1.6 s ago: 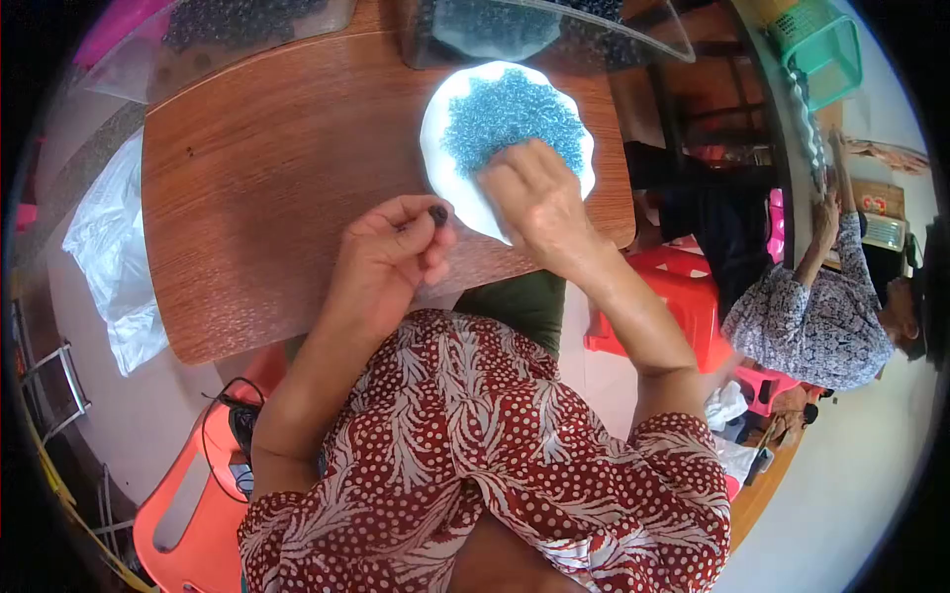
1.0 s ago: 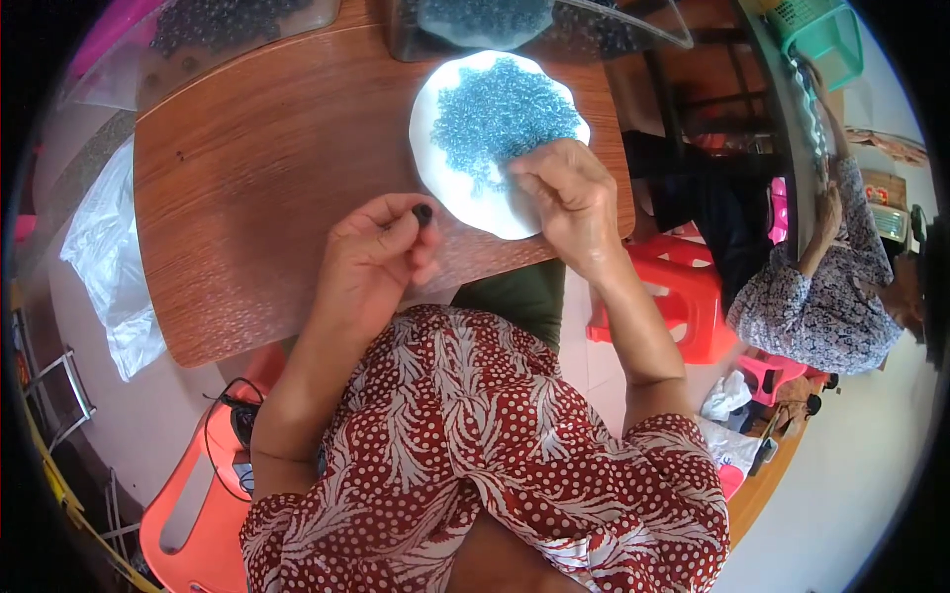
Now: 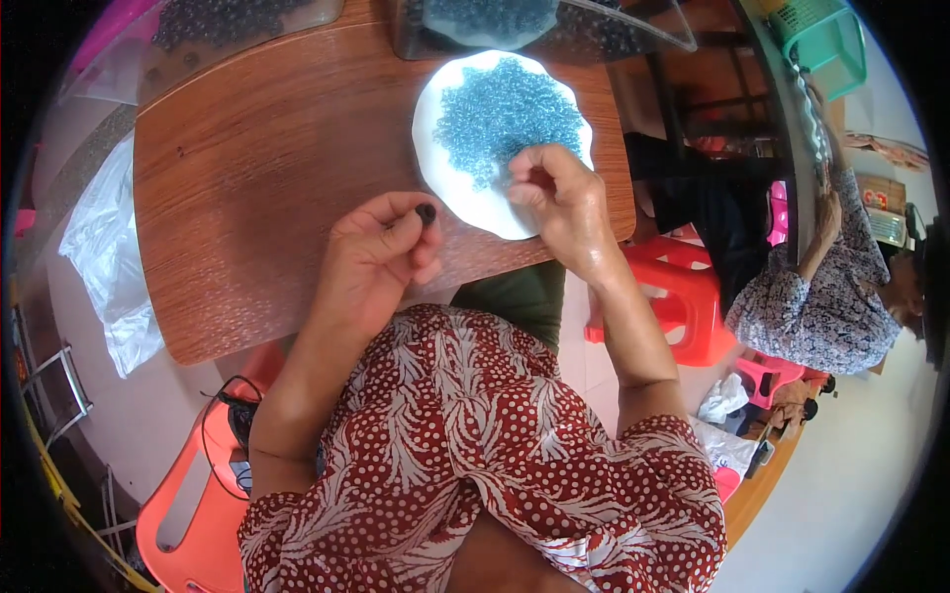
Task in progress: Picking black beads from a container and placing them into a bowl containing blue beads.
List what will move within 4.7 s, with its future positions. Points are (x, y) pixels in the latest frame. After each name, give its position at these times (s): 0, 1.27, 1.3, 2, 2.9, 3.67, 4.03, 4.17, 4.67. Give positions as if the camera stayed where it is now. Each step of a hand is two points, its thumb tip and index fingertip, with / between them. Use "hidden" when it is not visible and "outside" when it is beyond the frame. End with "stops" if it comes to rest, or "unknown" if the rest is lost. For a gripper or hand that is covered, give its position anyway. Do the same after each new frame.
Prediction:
black bead: (426, 213) (448, 190) (450, 188) (491, 147) (478, 144) (486, 149) (491, 167) (494, 171) (500, 189)
small translucent blue bead: hidden (508, 179) (509, 178) (500, 168) (490, 172) (502, 155) (504, 164) hidden hidden
left hand: (410, 213)/(428, 205) (439, 194)/(451, 186) (443, 193)/(452, 184) (489, 161)/(489, 147) (475, 156)/(468, 137) (477, 154)/(482, 140) (485, 172)/(490, 158) (486, 179)/(490, 159) (491, 190)/(503, 183)
right hand: (517, 185)/(525, 174) (512, 187)/(519, 167) (514, 186)/(521, 166) (509, 179)/(518, 164) (502, 187)/(512, 169) (510, 168)/(522, 150) (508, 177)/(519, 157) (506, 182)/(517, 162) (508, 195)/(519, 172)

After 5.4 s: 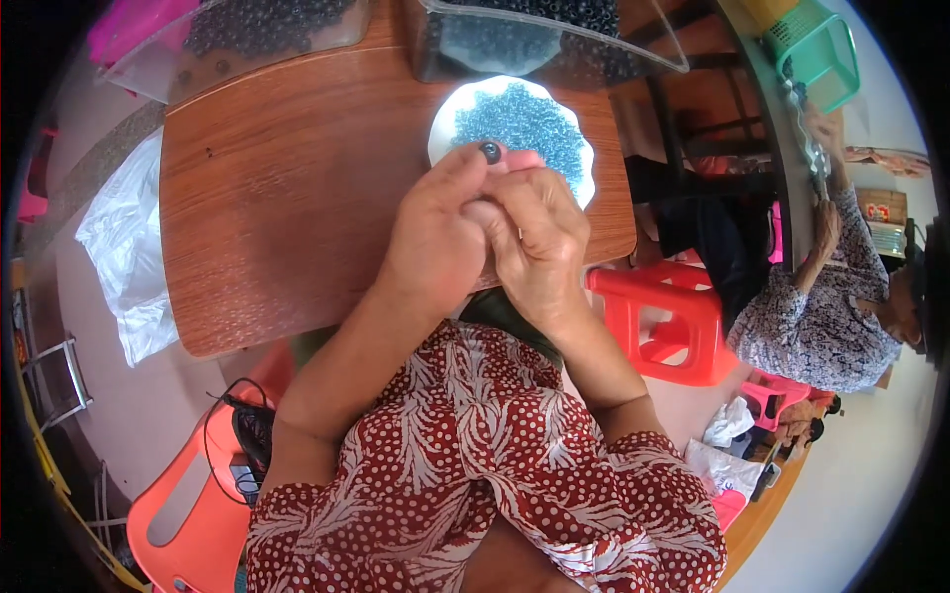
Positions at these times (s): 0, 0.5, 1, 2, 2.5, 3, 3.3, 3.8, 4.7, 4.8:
black bead: (490, 151) (472, 147) (482, 198) (497, 220) (501, 223) (503, 232) (506, 236) (513, 231) (519, 244) (513, 240)
black bead: hidden hidden (515, 205) (511, 222) (512, 226) (514, 237) (518, 242) (524, 236) (532, 248) (525, 244)
left hand: (473, 160)/(514, 163) (442, 156)/(492, 142) (468, 202)/(484, 187) (485, 223)/(492, 204) (490, 224)/(496, 210) (498, 238)/(502, 225) (497, 236)/(506, 226) (501, 230)/(513, 224) (507, 239)/(519, 245) (504, 236)/(515, 241)
right hand: (487, 204)/(487, 184) (496, 208)/(504, 201) (523, 210)/(525, 188) (515, 230)/(521, 213) (523, 228)/(524, 213) (523, 234)/(526, 227) (522, 241)/(524, 225) (528, 236)/(515, 202) (531, 245)/(507, 219) (528, 242)/(503, 217)

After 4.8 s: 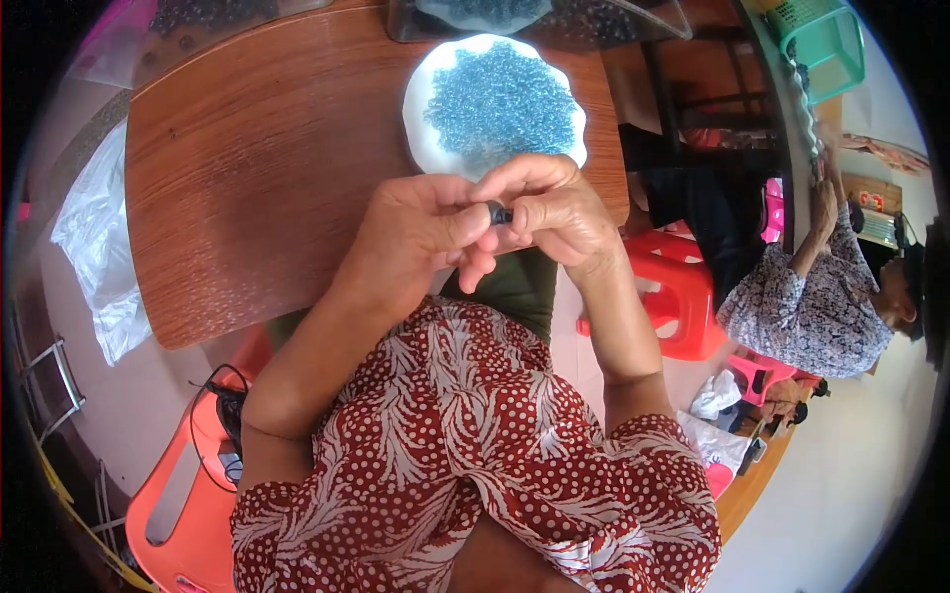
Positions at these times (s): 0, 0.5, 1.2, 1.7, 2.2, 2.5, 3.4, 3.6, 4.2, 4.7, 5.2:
black bead: (494, 212) (486, 192) (483, 209) (494, 217) (498, 233) hidden hidden hidden hidden hidden hidden
black bead: (508, 216) (496, 196) (491, 213) (506, 223) hidden hidden hidden hidden hidden hidden hidden
left hand: (484, 208)/(497, 213) (475, 193)/(484, 188) (474, 211)/(482, 202) (480, 212)/(492, 214) (489, 229)/(498, 238) (482, 224)/(491, 237) unknown
right hand: (511, 214)/(484, 187) (505, 203)/(507, 188) (500, 220)/(506, 205) (504, 226)/(490, 189) (500, 236)/(492, 215) (483, 228)/(477, 215) (559, 156)/(550, 139) (555, 171)/(551, 156) outside outside outside

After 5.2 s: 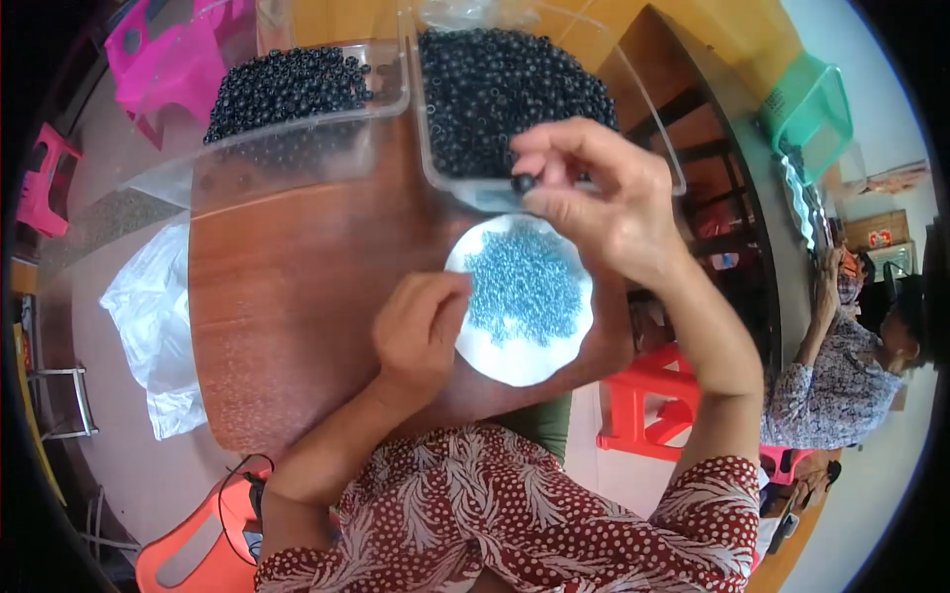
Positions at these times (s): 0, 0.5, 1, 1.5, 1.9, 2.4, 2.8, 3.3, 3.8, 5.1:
black bead: (522, 182) (504, 332) (501, 367) (467, 367) (444, 367) (444, 366) (444, 362) (463, 363) (475, 371) (448, 317)
small translucent blue bead: hidden hidden hidden hidden hidden hidden hidden (477, 376) hidden (449, 318)
left hand: (458, 296)/(463, 281) (480, 332)/(498, 318) (495, 372)/(498, 343) (485, 396)/(497, 381) (441, 372)/(445, 357) (439, 370)/(444, 356) (440, 367)/(445, 353) (451, 365)/(463, 352) (466, 375)/(471, 361) (438, 320)/(458, 311)
right hand: (537, 201)/(524, 148) (508, 347)/(515, 324) (510, 372)/(512, 355) (501, 406)/(501, 393) (538, 345)/(534, 335) (520, 344)/(514, 338) (522, 343)/(514, 338) (493, 375)/(496, 372) (490, 379)/(497, 374) (565, 217)/(564, 230)

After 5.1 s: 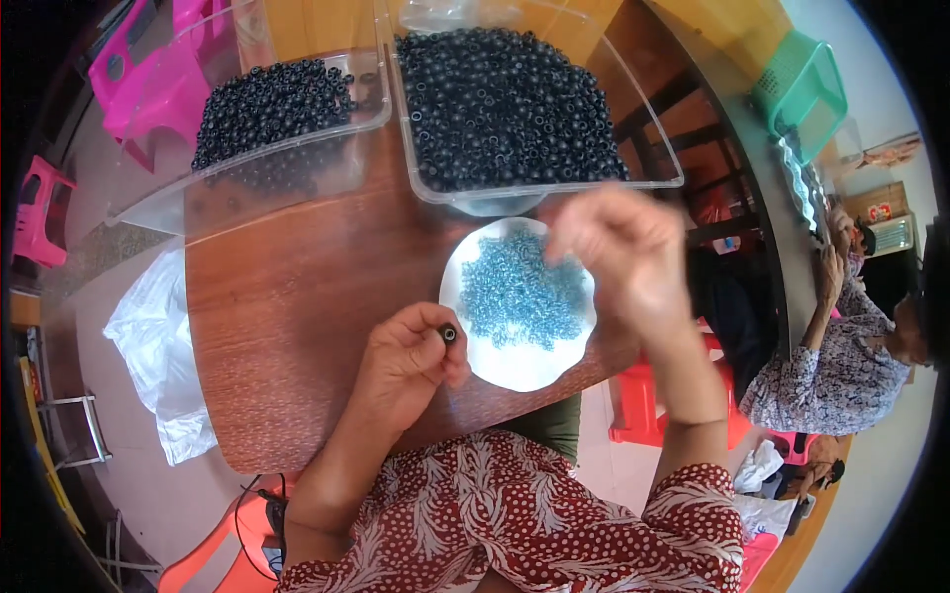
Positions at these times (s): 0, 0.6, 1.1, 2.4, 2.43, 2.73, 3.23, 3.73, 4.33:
black bead: (447, 332) (447, 336) (450, 333) (487, 360) (487, 361) (492, 365) (497, 365) (505, 374) (511, 382)
black bead: hidden hidden hidden (514, 361) (512, 363) (505, 373) (512, 370) (515, 378) (517, 395)
small translucent blue bead: (448, 334) (450, 339) (453, 334) (490, 361) (490, 362) hidden hidden hidden hidden
left hand: (437, 337)/(457, 325) (439, 337)/(451, 329) (440, 333)/(452, 325) (472, 364)/(485, 348) (472, 364)/(486, 349) (476, 367)/(491, 354) (481, 366)/(495, 354) (495, 376)/(501, 367) (501, 382)/(509, 378)
right hand: (558, 224)/(558, 237) (516, 122)/(496, 116) (512, 119)/(510, 112) (522, 373)/(521, 349) (521, 376)/(521, 352) (515, 387)/(516, 364) (522, 373)/(518, 355) (522, 376)/(522, 363) (519, 396)/(505, 375)

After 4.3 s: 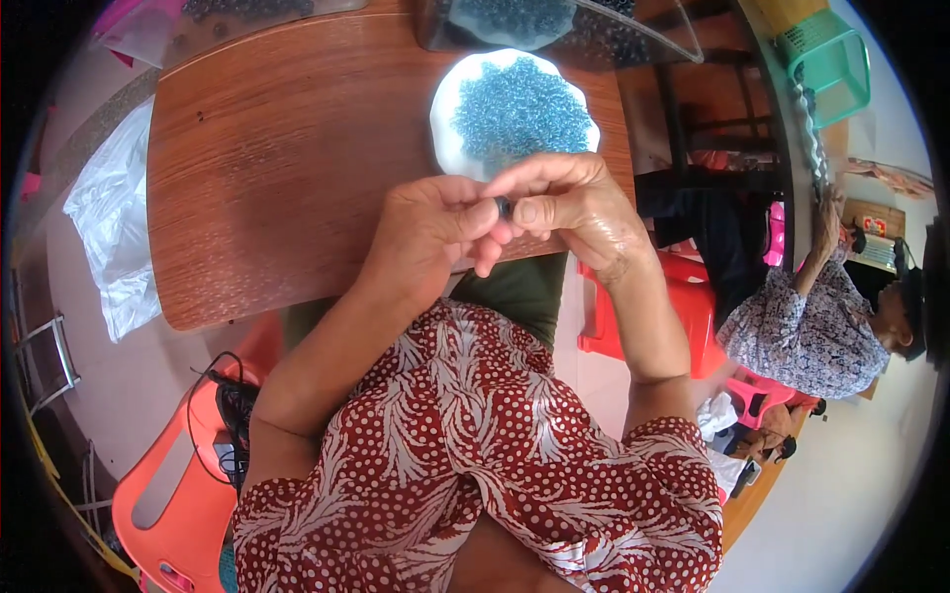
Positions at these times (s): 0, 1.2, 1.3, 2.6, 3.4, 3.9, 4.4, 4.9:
left hand: (491, 204)/(499, 206) outside outside outside outside outside outside (555, 25)/outside
right hand: (514, 211)/(498, 187) (564, 175)/(552, 161) (568, 168)/(559, 154) (520, 194)/(516, 171) (528, 196)/(521, 170) (535, 192)/(529, 168) (544, 189)/(542, 168) (565, 186)/(572, 172)

